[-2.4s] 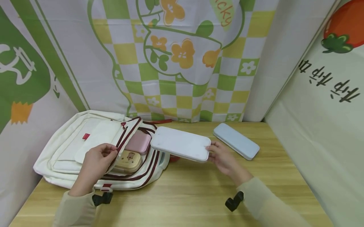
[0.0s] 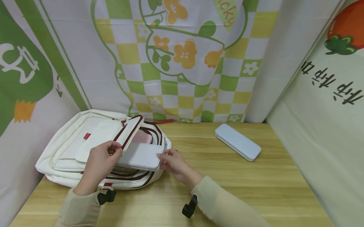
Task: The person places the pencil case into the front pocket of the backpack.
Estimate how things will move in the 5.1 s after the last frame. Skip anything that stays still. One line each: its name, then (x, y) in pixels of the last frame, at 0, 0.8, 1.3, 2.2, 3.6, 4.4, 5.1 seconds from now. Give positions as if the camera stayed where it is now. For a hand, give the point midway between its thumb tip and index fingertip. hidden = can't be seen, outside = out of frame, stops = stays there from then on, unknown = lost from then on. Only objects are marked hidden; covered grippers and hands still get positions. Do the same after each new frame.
right hand: (162, 154) (154, 154) (152, 153) (142, 154) (142, 154) (169, 146) (190, 140)

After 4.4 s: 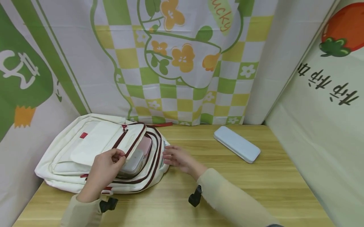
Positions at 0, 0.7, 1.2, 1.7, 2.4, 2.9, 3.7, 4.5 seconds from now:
right hand: (168, 149) (190, 143) (206, 140) (222, 138) (244, 139) (260, 145) (255, 149) (254, 150)

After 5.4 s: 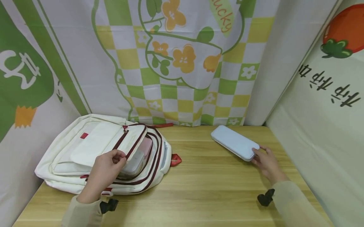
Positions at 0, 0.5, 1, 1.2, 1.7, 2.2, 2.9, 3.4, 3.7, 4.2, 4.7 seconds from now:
light blue pencil case: (235, 143) (225, 142) (209, 139) (199, 138) (180, 139) (164, 143) (156, 144) (152, 144) (151, 143) (150, 142) (147, 141)
right hand: (257, 147) (247, 144) (232, 139) (223, 137) (205, 136) (191, 139) (180, 143) (173, 141) (170, 141) (164, 139) (157, 137)

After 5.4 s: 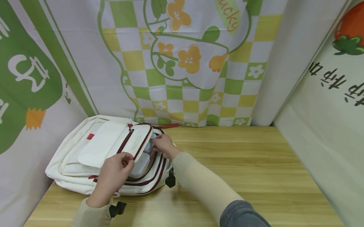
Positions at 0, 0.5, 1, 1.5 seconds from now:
left hand: (136, 160) (137, 161) (140, 162) (146, 168)
right hand: (156, 139) (156, 140) (171, 144) (192, 154)

